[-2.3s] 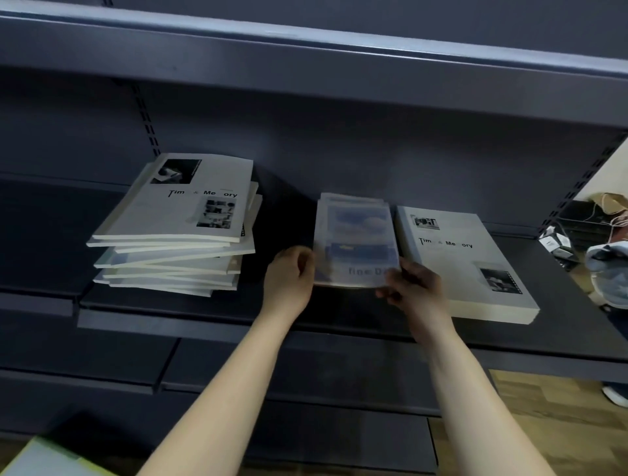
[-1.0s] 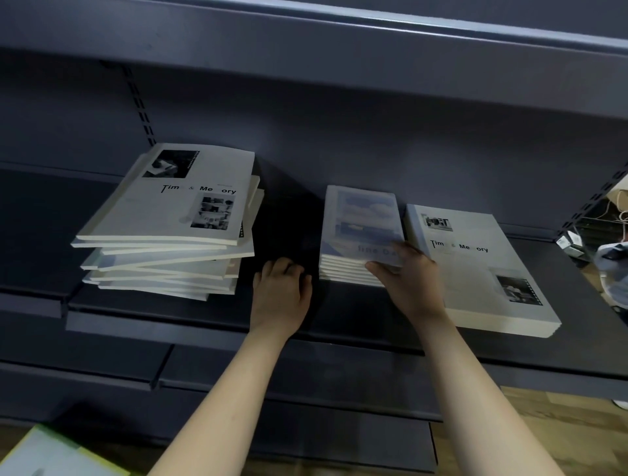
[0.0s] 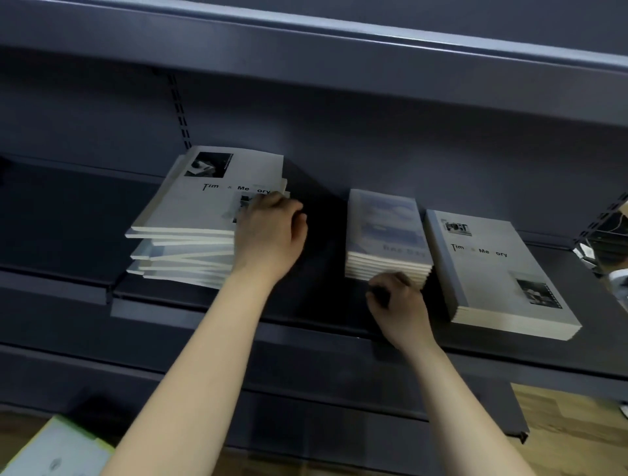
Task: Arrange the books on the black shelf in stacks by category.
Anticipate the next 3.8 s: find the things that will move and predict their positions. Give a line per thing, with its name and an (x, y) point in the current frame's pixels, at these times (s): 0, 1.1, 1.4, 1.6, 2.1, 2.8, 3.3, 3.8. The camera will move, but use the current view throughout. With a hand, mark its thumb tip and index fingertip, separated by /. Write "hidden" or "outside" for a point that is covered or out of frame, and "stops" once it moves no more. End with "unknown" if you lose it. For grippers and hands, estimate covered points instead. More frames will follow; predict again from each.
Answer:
large 'Time & Memory' notebook with beige spine: (214, 190) (251, 178) (335, 196) (404, 205) (496, 257) (503, 278) (506, 274) (498, 260)
left hand: (300, 215)/(297, 209) (188, 183)/(188, 180) (278, 208)/(277, 203) (348, 226)/(343, 217) (444, 287)/(434, 288) (428, 302)/(424, 300) stops
right hand: (371, 297)/(369, 288) (348, 294)/(344, 282) (391, 267)/(378, 270) (433, 268)/(431, 260) (552, 309)/(548, 297) (559, 320)/(569, 307) (523, 340)/(542, 301) (508, 318)/(527, 287)

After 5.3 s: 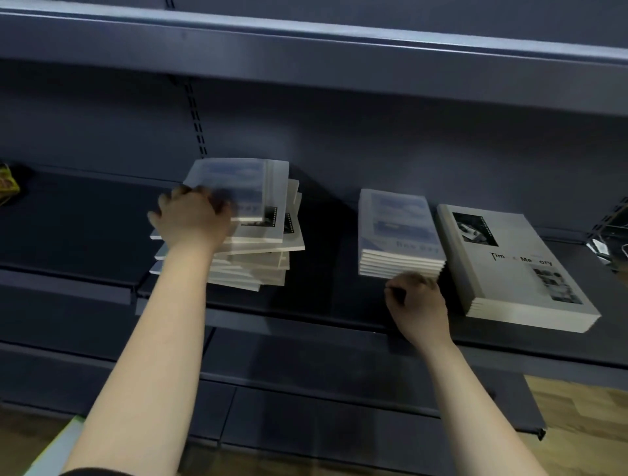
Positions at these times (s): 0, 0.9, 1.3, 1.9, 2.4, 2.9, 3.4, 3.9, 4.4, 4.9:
small blue 'fine Day' notebook: (226, 188) (328, 171) (405, 214) (406, 240) (400, 228) (399, 219) stops
large 'Time & Memory' notebook with blue spine: (234, 202) (234, 202) (234, 202) (234, 202) (234, 202) (234, 202) (234, 202) (234, 202) (239, 203) (255, 179)
left hand: (225, 200)/(205, 203) (294, 177)/(288, 171) (378, 219)/(369, 212) (348, 264)/(346, 260) (352, 269)/(348, 262) (353, 269)/(349, 265) (354, 253)/(357, 246) (235, 207)/(219, 210) (229, 215)/(185, 222) (199, 187)/(198, 188)
right hand: (392, 292)/(389, 292) (407, 272)/(399, 274) (447, 257)/(441, 251) (415, 281)/(435, 257) (407, 265)/(423, 246) (405, 254)/(419, 235) (414, 269)/(414, 257) (371, 293)/(368, 290) stops

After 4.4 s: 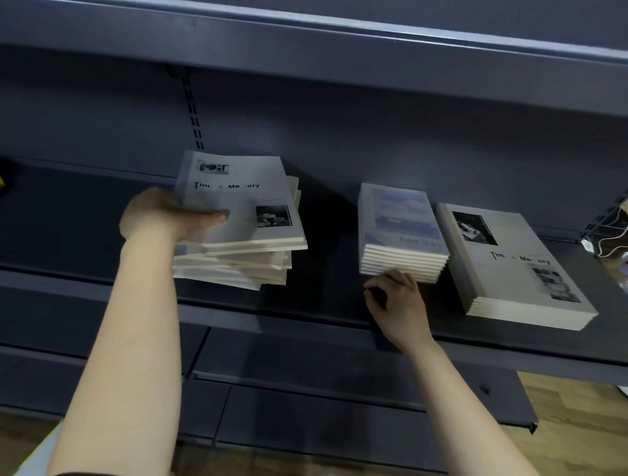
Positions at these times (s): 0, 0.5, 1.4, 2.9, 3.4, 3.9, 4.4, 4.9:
large 'Time & Memory' notebook with blue spine: (239, 200) (257, 176) (483, 219) (511, 261) (510, 254) stops
left hand: (230, 213)/(184, 220) (200, 184)/(199, 185) (439, 239)/(431, 228) (442, 288)/(443, 289) (442, 290)/(441, 292) (443, 289)/(440, 294) (430, 271)/(427, 272) (282, 213)/(278, 211)
right hand: (370, 294)/(367, 290) (375, 294)/(370, 288) (525, 285)/(529, 270) (532, 316)/(560, 293) (532, 304)/(559, 285) (530, 304)/(554, 285) (524, 290)/(521, 296) (418, 289)/(412, 289)

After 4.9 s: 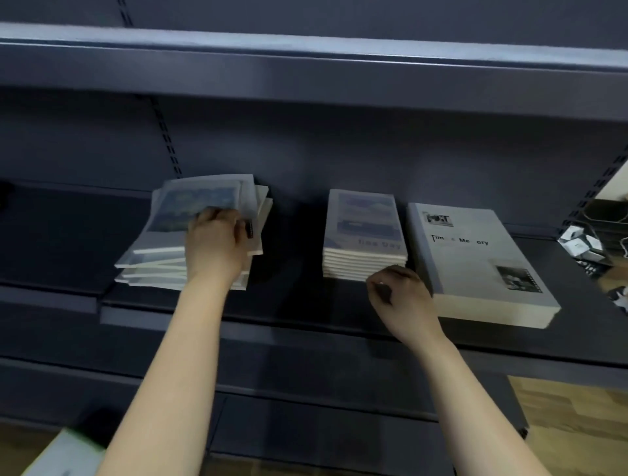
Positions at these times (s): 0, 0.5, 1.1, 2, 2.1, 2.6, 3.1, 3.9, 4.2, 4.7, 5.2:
small notebook with blue and yellow lantern cover: (191, 213) (197, 214) (243, 201) (365, 250) (365, 250) (365, 237) (363, 226) (364, 217) stops
left hand: (236, 221)/(235, 219) (197, 222)/(161, 230) (202, 204)/(199, 196) (311, 271)/(312, 264) (312, 276)/(313, 267) (312, 279)/(311, 267) (313, 280)/(311, 266) (314, 279)/(312, 266) (311, 274)/(315, 258) (225, 229)/(227, 226) (201, 229)/(154, 227)
right hand: (374, 290)/(368, 290) (337, 295)/(333, 293) (331, 302)/(329, 295) (372, 287)/(400, 252) (365, 297)/(391, 256) (368, 276)/(388, 254) (368, 266)/(384, 247) (365, 252)/(380, 242) (375, 262)/(374, 250) (324, 291)/(321, 288) (318, 296)/(315, 292)

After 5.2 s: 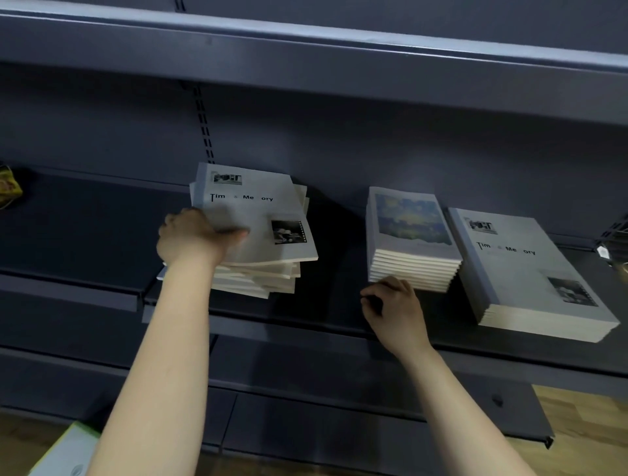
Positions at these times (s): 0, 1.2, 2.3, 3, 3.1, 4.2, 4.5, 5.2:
large 'Time & Memory' notebook with blue spine: (250, 214) (451, 228) (527, 273) (530, 263) (528, 260) stops
left hand: (251, 229)/(200, 225) (409, 247)/(395, 236) (452, 304)/(453, 298) (452, 306)/(454, 299) (452, 306)/(453, 298) (423, 291)/(431, 286) (364, 262)/(370, 257) (222, 225)/(197, 217)
right hand: (366, 302)/(362, 297) (487, 286)/(491, 272) (579, 309)/(579, 299) (553, 313)/(558, 285) (547, 309)/(556, 283) (519, 299)/(510, 289) (449, 297)/(442, 288) (376, 302)/(374, 301)

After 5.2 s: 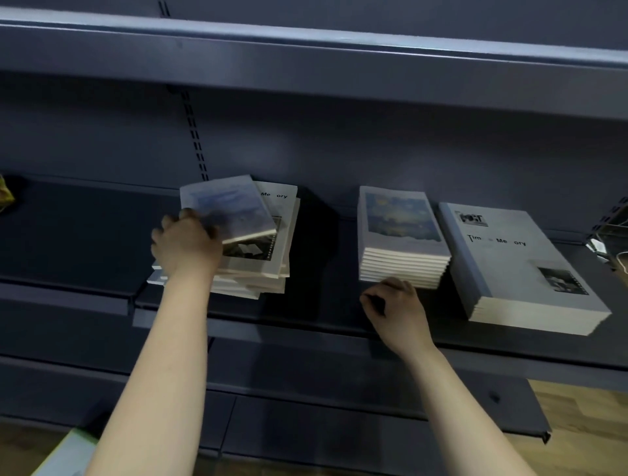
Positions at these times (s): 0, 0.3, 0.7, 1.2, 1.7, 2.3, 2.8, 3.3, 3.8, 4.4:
small lavender 'Want to do' notebook: (228, 209) (227, 210) (252, 190) (384, 208) (417, 238) (413, 238) (404, 221) stops
left hand: (210, 227)/(186, 220) (222, 223)/(194, 227) (227, 203)/(220, 190) (351, 226)/(346, 214) (358, 264)/(356, 259) (357, 277)/(352, 271) (357, 280)/(353, 275) (358, 278)/(354, 274) (338, 258)/(338, 255) (211, 234)/(188, 237)
right hand: (366, 300)/(364, 299) (364, 304)/(365, 299) (369, 304)/(366, 300) (444, 244)/(419, 246) (461, 255)/(451, 257) (419, 280)/(431, 252) (409, 261)/(416, 235) (408, 254)/(412, 230) (423, 285)/(421, 269) (376, 303)/(371, 298)

